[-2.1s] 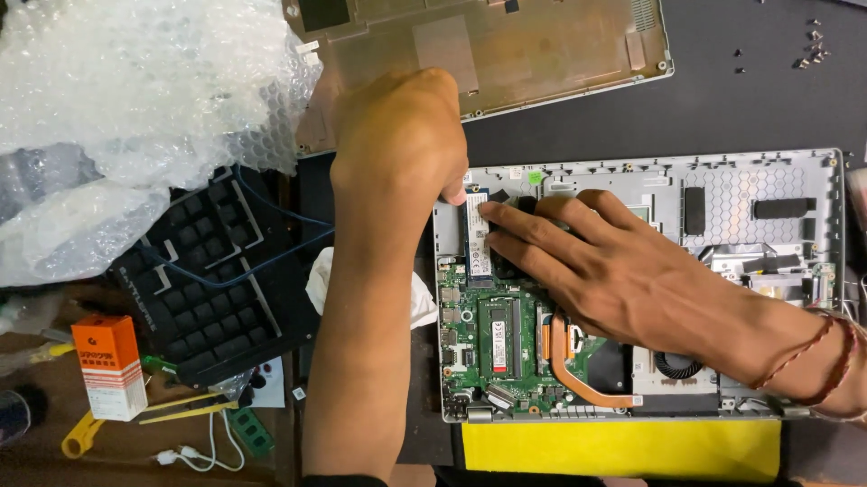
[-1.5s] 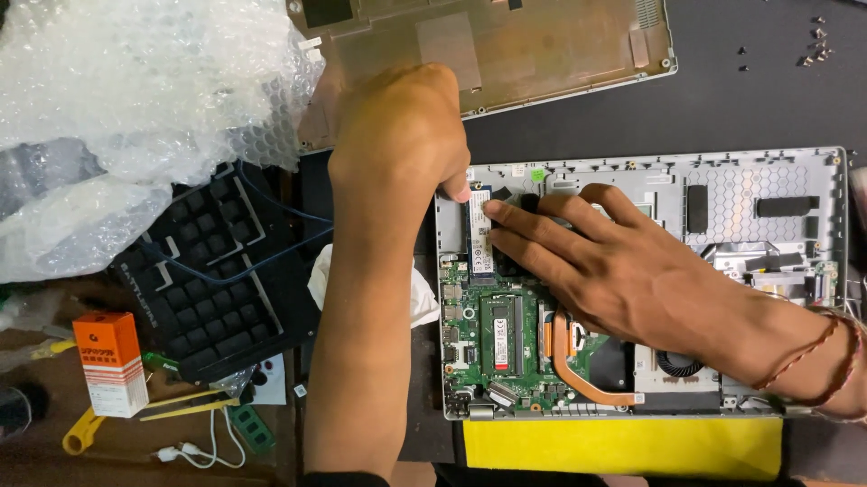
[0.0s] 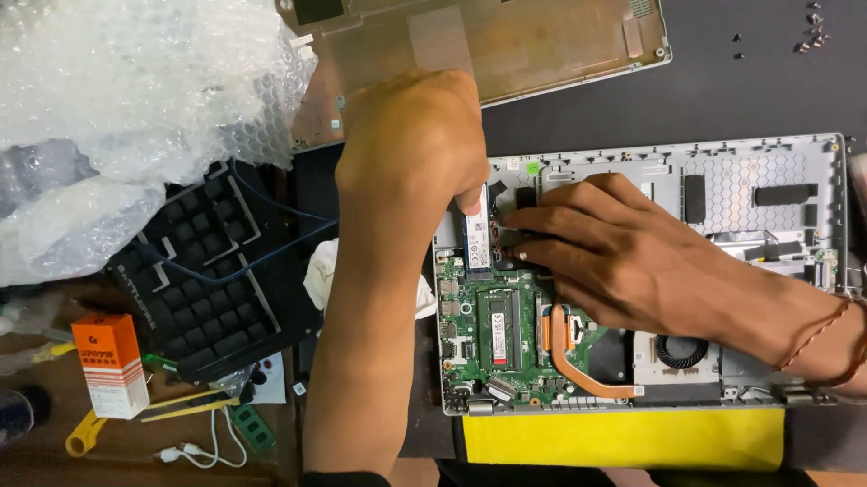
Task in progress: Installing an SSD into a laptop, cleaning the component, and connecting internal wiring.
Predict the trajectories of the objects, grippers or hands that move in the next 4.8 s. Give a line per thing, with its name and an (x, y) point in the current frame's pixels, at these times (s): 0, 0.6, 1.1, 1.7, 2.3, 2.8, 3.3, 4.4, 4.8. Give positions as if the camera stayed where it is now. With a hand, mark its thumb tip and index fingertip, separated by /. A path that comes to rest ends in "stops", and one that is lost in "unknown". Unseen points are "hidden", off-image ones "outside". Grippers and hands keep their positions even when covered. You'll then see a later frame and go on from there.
left hand: (467, 215)/(452, 172) (435, 185)/(439, 203) (447, 185)/(460, 184) (442, 184)/(446, 167) (440, 162)/(460, 157) (445, 160)/(463, 154) (464, 184)/(467, 149) outside outside
right hand: (549, 286)/(510, 250) (542, 267)/(504, 238) (537, 261)/(516, 235) (546, 265)/(519, 246) (543, 265)/(514, 245) (537, 267)/(491, 227) (538, 267)/(491, 225) outside outside

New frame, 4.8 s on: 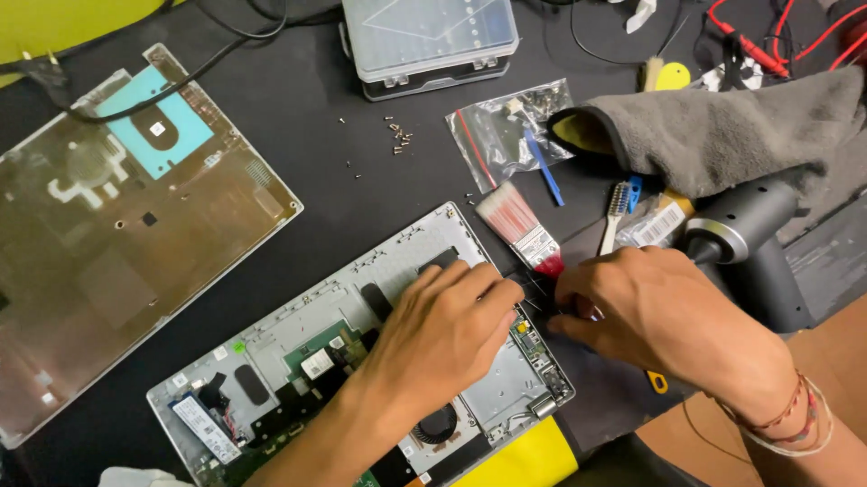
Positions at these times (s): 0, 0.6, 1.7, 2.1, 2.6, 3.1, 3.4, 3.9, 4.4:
black precision screwdriver: (591, 311) (671, 302) (549, 248) (408, 145) (389, 216) (359, 374) (342, 420) (306, 448) (307, 454)
tiny SSD mounting screw: (341, 120) (341, 120) (341, 120) (341, 120) (329, 211) (307, 328) (292, 409) (258, 427) (266, 439)
left hand: (504, 313)/(500, 312) (556, 326)/(604, 315) (454, 257)/(462, 237) (340, 241)/(337, 215) (321, 293)/(291, 243) (291, 405)/(261, 406) (270, 433)/(252, 433) (221, 477)/(224, 456) (218, 482)/(246, 462)
right hand: (555, 326)/(573, 307) (687, 319)/(730, 324) (572, 259)/(527, 245) (399, 157)/(394, 146) (394, 210)/(380, 215) (380, 387)/(349, 363) (355, 431)/(327, 408) (329, 463)/(293, 428) (324, 477)/(290, 441)

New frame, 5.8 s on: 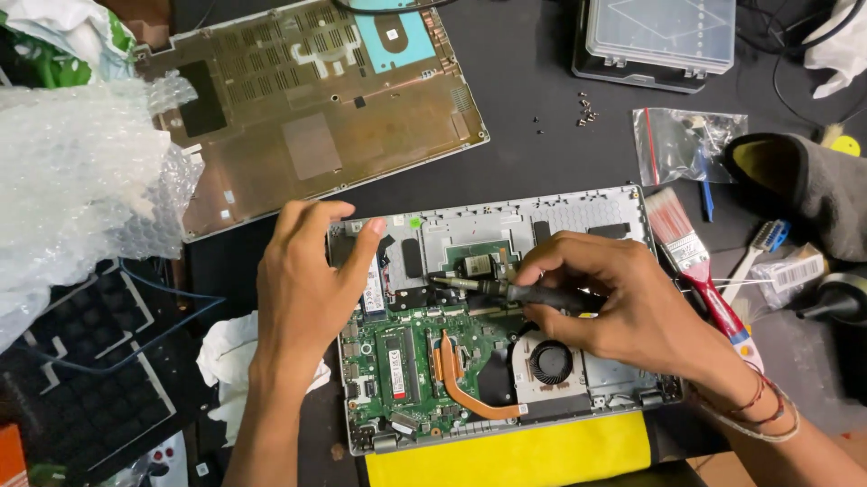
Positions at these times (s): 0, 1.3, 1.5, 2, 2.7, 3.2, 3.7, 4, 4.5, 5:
M.2 SSD with white label: (371, 285) (371, 285) (353, 278) (351, 275) (352, 275) (354, 273) (351, 273) (349, 275) (339, 277) (332, 277)
black precision screwdriver: (518, 292) (471, 210) (443, 168) (351, 176) (338, 187) (320, 189) (349, 186) (343, 181) (377, 169) (396, 157)
tiny SSD mounting screw: (427, 277) (413, 290) (374, 246) (294, 245) (295, 246) (295, 247) (308, 243) (314, 240) (324, 237) (334, 217)
left hand: (376, 226)/(351, 215) (324, 225)/(345, 216) (329, 259)/(343, 213) (332, 259)/(344, 195) (333, 262)/(347, 195) (340, 257)/(348, 191) (336, 257)/(348, 197) (337, 255)/(351, 189) (326, 248)/(328, 193) (331, 217)/(337, 211)
right hand: (535, 308)/(522, 289) (477, 216)/(519, 153) (440, 185)/(496, 124) (352, 192)/(389, 137) (339, 216)/(366, 158) (321, 230)/(328, 153) (355, 192)/(344, 181) (324, 223)/(383, 176) (362, 189)/(401, 159) (393, 180)/(415, 163)

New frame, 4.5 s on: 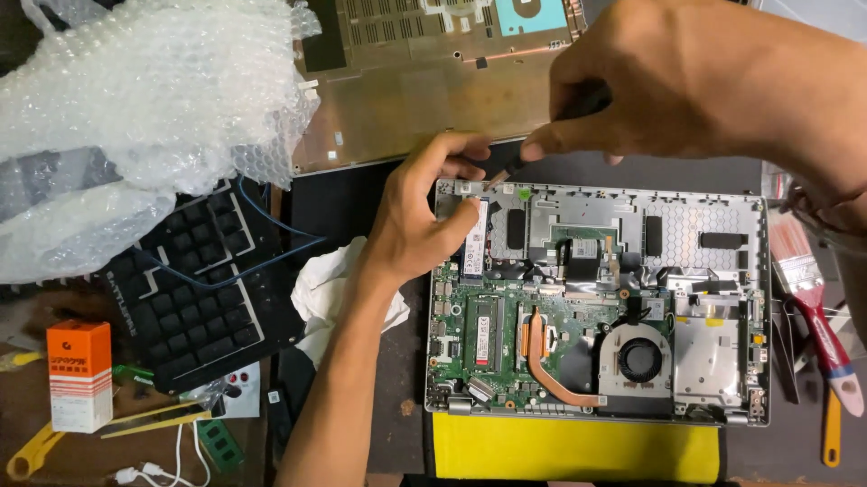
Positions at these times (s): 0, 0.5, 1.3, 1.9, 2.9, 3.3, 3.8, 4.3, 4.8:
black precision screwdriver: (555, 130) (582, 119) (612, 118) (612, 119) (624, 137) (619, 140) (616, 143) (605, 149) (583, 155)
tiny SSD mounting screw: (478, 193) (493, 174) (494, 164) (497, 164) (504, 176) (502, 176) (501, 179) (493, 190) (481, 199)
left hand: (469, 206)/(484, 148) (490, 174)/(493, 168) (489, 174)/(493, 162) (491, 171)/(496, 165) (473, 201)/(475, 203) (464, 201)/(471, 200) (468, 201)/(477, 199) (439, 214)/(471, 208) (468, 217)/(468, 210)
right hand: (537, 149)/(582, 124) (572, 145)/(595, 130) (609, 139)/(609, 121) (604, 152)/(606, 118) (611, 169)/(620, 132) (608, 169)/(617, 135) (604, 172)/(614, 137) (595, 178)/(600, 143) (575, 185)/(579, 148)

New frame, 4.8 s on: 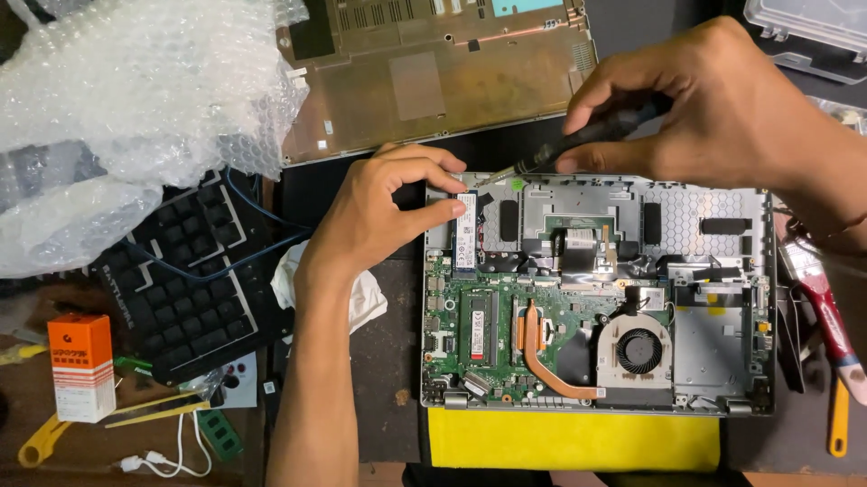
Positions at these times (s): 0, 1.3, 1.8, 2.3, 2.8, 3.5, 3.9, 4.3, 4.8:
black precision screwdriver: (576, 141) (522, 140) (487, 135) (472, 174) (478, 167) (477, 177) (475, 176) hidden hidden
left hand: (460, 207)/(460, 199) (462, 208)/(461, 190) (464, 211)/(457, 189) (462, 209)/(458, 191) (435, 201)/(455, 190) (430, 203)/(458, 192) stops
right hand: (568, 172)/(572, 133) (509, 169)/(527, 148) (477, 152)/(516, 143) (458, 143)/(496, 117) (491, 179)/(512, 134) (510, 161)/(528, 161) (504, 162)/(508, 150) (424, 182)/(482, 128) (442, 173)/(475, 133)

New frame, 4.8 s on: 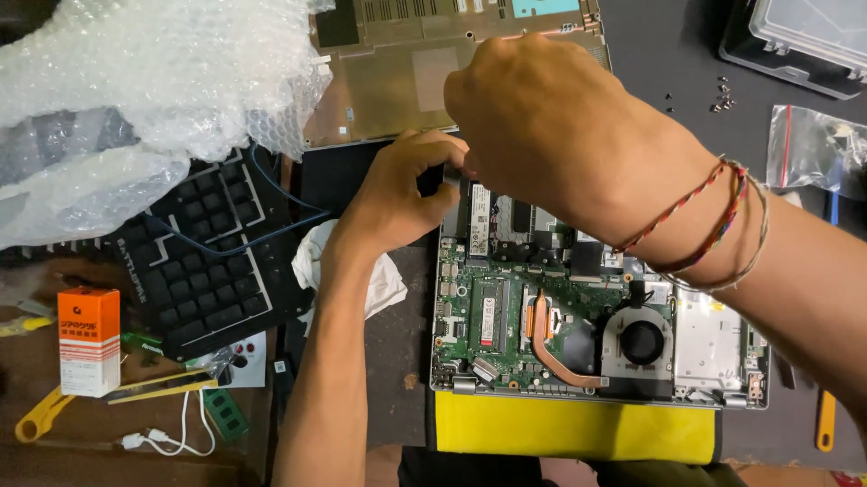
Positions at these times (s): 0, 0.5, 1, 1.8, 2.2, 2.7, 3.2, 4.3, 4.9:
black precision screwdriver: hidden hidden hidden (496, 162) (514, 141) (538, 112) (581, 146) stops
left hand: (443, 187)/(468, 186) (448, 182)/(478, 175) (443, 189)/(492, 174) (455, 187)/(483, 178) (447, 186)/(477, 181) (460, 176)/(489, 162) (469, 167)/(486, 188) (509, 246)/(523, 243) (506, 229)/(518, 241)
right hand: (461, 157)/(495, 120) (468, 155)/(504, 122) (532, 139)/(500, 153) (524, 148)/(508, 134) (487, 153)/(491, 117) (541, 118)/(577, 109) (587, 157)/(589, 140) (604, 262)/(575, 254) (563, 271)/(545, 257)

